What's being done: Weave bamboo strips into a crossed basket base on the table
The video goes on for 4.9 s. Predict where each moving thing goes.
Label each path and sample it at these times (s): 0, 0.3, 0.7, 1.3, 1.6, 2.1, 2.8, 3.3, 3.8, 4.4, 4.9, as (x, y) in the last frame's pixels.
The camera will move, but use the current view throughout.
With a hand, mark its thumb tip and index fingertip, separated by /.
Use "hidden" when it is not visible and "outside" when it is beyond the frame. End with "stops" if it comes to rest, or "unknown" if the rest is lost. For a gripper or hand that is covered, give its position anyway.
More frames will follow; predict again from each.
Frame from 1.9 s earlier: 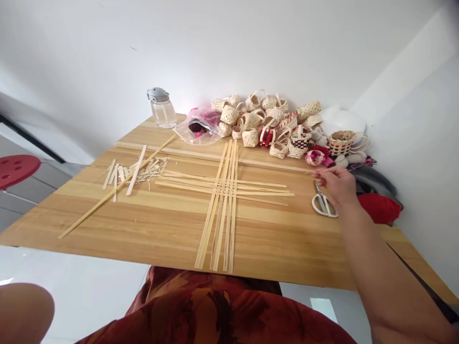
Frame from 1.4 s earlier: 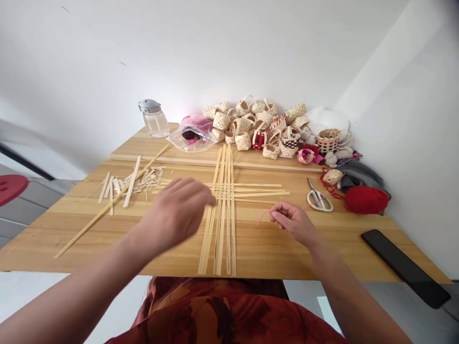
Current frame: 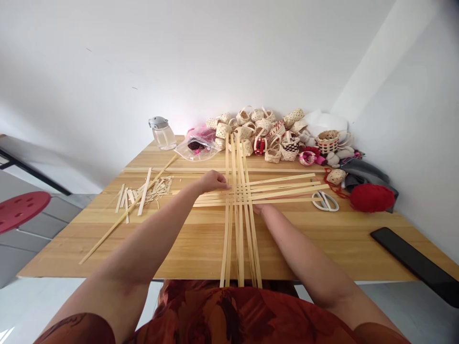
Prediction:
crossed woven bamboo strip base: (239, 194) (242, 195) (246, 200) (246, 200) (246, 200) (246, 200) (246, 200) (246, 200) (246, 200) (246, 200) (249, 195)
thin pink string: (247, 201) (243, 196) (226, 184) (242, 201) (248, 202) (249, 205) (245, 196) (245, 195) (248, 194) (252, 199) (249, 195)
left hand: (231, 189)/(224, 188) (224, 181)/(222, 184) (224, 172)/(223, 174) (247, 196)/(241, 200) (246, 192)/(242, 193) (257, 197)/(252, 200) (244, 191)/(242, 194) (245, 187)/(245, 188) (245, 193)/(248, 192) (246, 204)/(246, 205) (237, 204)/(231, 208)
right hand: (236, 189)/(233, 187) (256, 209)/(255, 209) (298, 223)/(292, 221) (244, 196)/(232, 190) (252, 188)/(248, 182) (245, 202)/(242, 199) (252, 192)/(249, 194) (245, 196)/(248, 195) (253, 188)/(253, 190) (270, 180)/(272, 179) (277, 176)/(276, 176)

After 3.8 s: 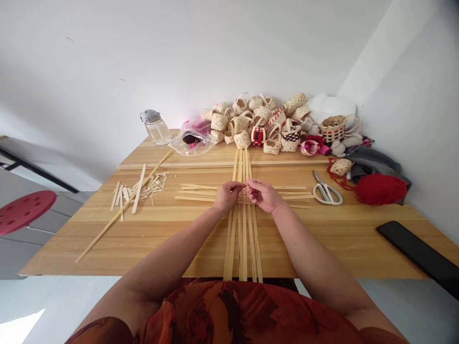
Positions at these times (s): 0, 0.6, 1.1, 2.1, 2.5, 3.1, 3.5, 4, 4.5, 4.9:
crossed woven bamboo strip base: (242, 194) (242, 194) (243, 190) (233, 185) (224, 212) (217, 220) (220, 223) (221, 220) stops
thin pink string: (244, 189) (248, 194) (243, 190) (233, 184) (225, 212) (218, 216) (220, 217) (219, 207) (222, 205) (224, 208)
left hand: (241, 188)/(244, 187) (241, 199)/(242, 201) (231, 200)/(225, 204) (210, 183)/(207, 184) (211, 210)/(210, 212) (217, 204)/(213, 206) (224, 220)/(226, 222) (222, 212)/(223, 215) (225, 207)/(227, 209) (227, 209)/(228, 212)
right hand: (248, 182)/(249, 185) (267, 173)/(269, 173) (273, 169)/(273, 169) (280, 170)/(277, 172) (245, 217)/(246, 218) (225, 222)/(227, 225) (215, 211)/(219, 215) (230, 225)/(230, 219) (227, 222)/(228, 215) (231, 224)/(232, 219)

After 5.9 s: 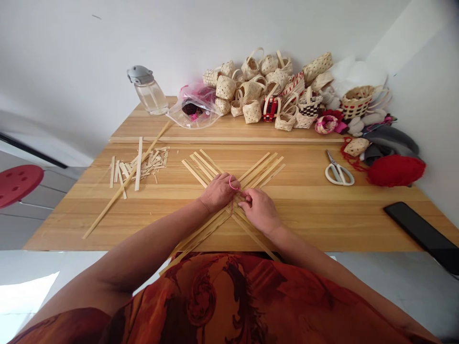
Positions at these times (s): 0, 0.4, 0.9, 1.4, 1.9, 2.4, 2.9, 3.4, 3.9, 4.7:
thin pink string: (234, 185) (235, 189) (237, 189) (234, 181) (236, 185) (238, 191) (230, 193) (240, 192) (239, 191) (233, 196)
left hand: (238, 189)/(237, 191) (240, 191)/(244, 191) (239, 191)/(243, 192) (234, 181)/(242, 182) (243, 182)/(247, 185) (234, 196)/(235, 197) (244, 200)/(239, 198) (248, 197)/(241, 196) (247, 195)/(239, 194) (249, 198)/(241, 197)
right hand: (242, 202)/(242, 198) (245, 205)/(249, 197) (244, 205)/(248, 198) (249, 197)/(248, 194) (234, 191)/(234, 190) (234, 180)/(237, 184) (226, 183)/(223, 185) (238, 183)/(226, 172) (243, 192)/(239, 184) (248, 193)/(242, 196)

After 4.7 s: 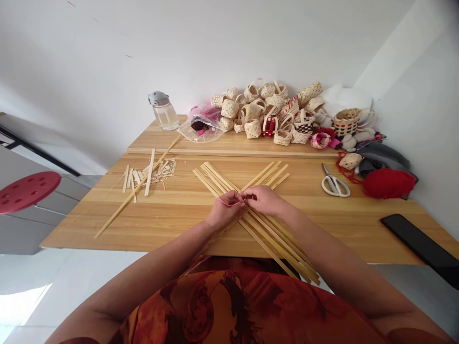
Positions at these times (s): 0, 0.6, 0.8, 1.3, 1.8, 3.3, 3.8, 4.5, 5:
thin pink string: (234, 203) (239, 206) (235, 212) (229, 211) (231, 203) (233, 200) (234, 198) (236, 198) (235, 202)
left hand: (249, 204)/(242, 204) (245, 201)/(245, 205) (244, 202)/(245, 206) (235, 201)/(236, 208) (237, 201)/(234, 207) (240, 198)/(234, 197) (241, 195)/(233, 194) (242, 195)/(234, 191) (239, 200)/(238, 190)
right hand: (248, 201)/(242, 203) (249, 203)/(246, 200) (247, 201)/(239, 197) (247, 193)/(248, 195) (248, 193)/(247, 195) (245, 195)/(244, 197) (246, 194)/(246, 196) (243, 195)/(244, 195) (243, 199)/(236, 200)

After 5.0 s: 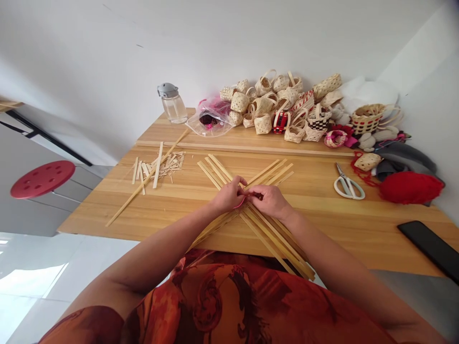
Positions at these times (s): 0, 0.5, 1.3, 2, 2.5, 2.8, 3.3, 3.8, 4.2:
crossed woven bamboo strip base: (242, 200) (242, 201) (242, 200) (243, 199) (241, 200) (241, 200) (242, 203) (259, 166) (247, 194)
thin pink string: (242, 199) (249, 198) (246, 199) (245, 196) (244, 196) (242, 198) (243, 203) (259, 167) (247, 193)
left hand: (246, 197)/(246, 187) (247, 200)/(248, 199) (240, 196)/(241, 197) (241, 194)/(242, 196) (239, 197)/(238, 201) (236, 197)/(236, 200) (222, 199)/(210, 194) (230, 174)/(228, 166) (220, 189)/(220, 173)
right hand: (250, 197)/(244, 197) (250, 193)/(251, 192) (256, 196)/(250, 195) (248, 193)/(247, 193) (250, 190)/(251, 193) (251, 189)/(251, 192) (258, 207)/(261, 207) (291, 174)/(301, 176) (268, 202)/(265, 196)

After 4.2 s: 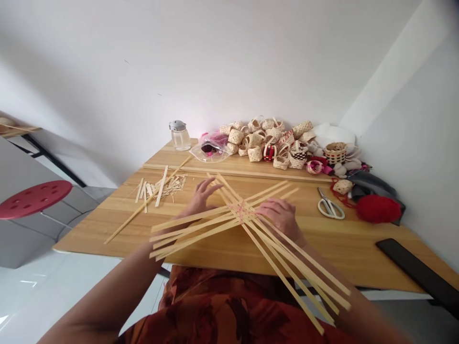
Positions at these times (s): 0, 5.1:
left hand: (219, 207)/(219, 193) (187, 218)/(196, 202)

